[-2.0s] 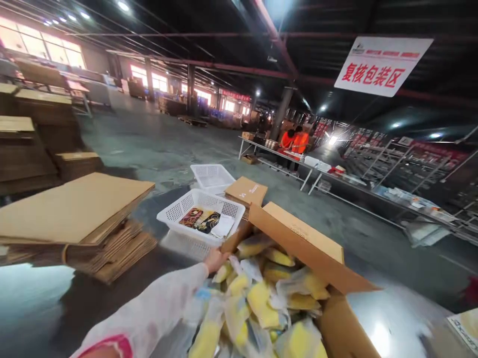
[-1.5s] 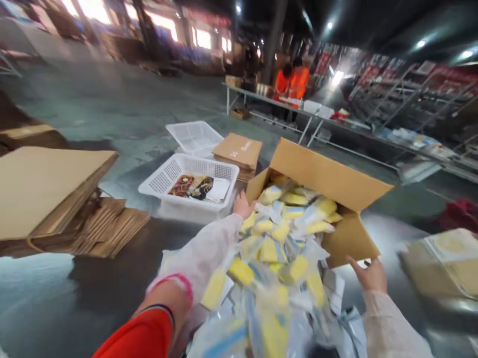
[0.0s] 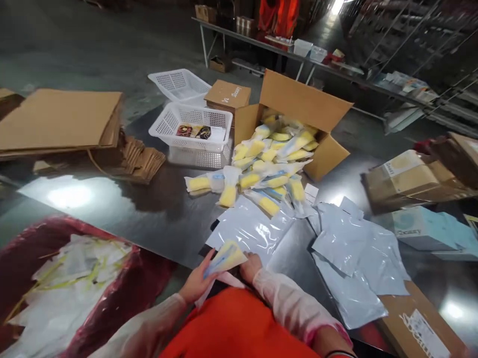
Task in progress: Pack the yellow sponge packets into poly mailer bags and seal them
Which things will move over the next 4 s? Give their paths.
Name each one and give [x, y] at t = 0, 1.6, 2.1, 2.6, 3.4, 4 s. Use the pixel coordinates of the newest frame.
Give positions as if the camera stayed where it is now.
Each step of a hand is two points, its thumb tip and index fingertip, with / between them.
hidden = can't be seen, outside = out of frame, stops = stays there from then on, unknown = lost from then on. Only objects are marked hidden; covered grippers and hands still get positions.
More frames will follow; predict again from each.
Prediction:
grey poly mailer bag: [252, 231] [253, 233] [253, 240] [243, 247] [301, 212] [255, 246]
left hand: [217, 271]/[218, 252] [253, 258]/[257, 260] unknown
right hand: [242, 266]/[240, 263] [226, 278]/[218, 264] [257, 230]/[251, 224] [260, 238]/[261, 235] [322, 233]/[318, 233] [290, 230]/[289, 231]

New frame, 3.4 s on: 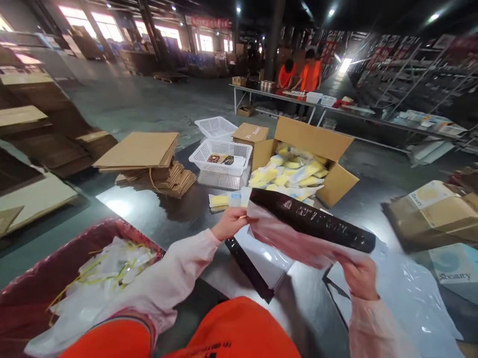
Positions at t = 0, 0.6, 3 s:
grey poly mailer bag: [308, 231] [263, 265] hidden
left hand: [257, 222]/[254, 225] [252, 225]/[248, 232] [221, 232]/[220, 231]
right hand: [326, 248]/[324, 250] [298, 248]/[297, 250] unknown

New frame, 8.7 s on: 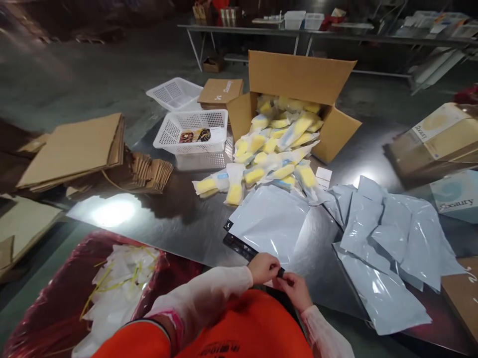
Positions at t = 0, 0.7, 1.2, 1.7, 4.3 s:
grey poly mailer bag: [269, 229] [277, 240] [285, 245] [278, 233] hidden
white label stack: [323, 178] [323, 178] [323, 178] [323, 178] [384, 147]
left hand: [276, 269]/[278, 272] [156, 216]/[155, 217] [253, 254]/[261, 252] [257, 230]/[249, 241] unknown
right hand: [279, 275]/[278, 278] [304, 265]/[296, 259] [311, 276]/[303, 268] [307, 245]/[305, 254] [382, 149]/[378, 157]

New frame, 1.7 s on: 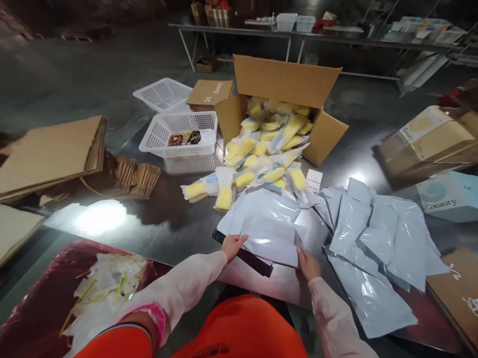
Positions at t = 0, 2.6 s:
white label stack: [314, 180] [372, 149]
right hand: [298, 248]/[296, 257] [370, 151]/[367, 158]

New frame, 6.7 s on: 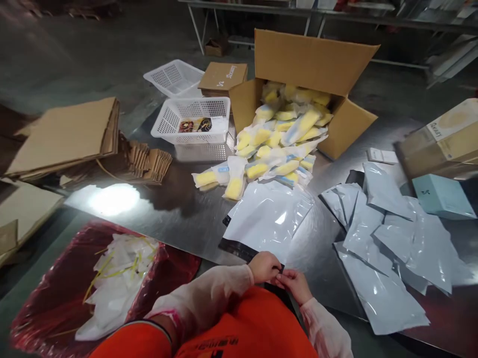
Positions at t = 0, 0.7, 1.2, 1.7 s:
grey poly mailer bag: [269, 221] [271, 218] [273, 231] [279, 225]
left hand: [277, 270]/[280, 272] [271, 257]/[273, 260] [214, 228]/[221, 220] [248, 234]/[242, 242]
right hand: [275, 275]/[278, 280] [290, 249]/[281, 240] [296, 254]/[288, 251] [300, 251]/[301, 256]

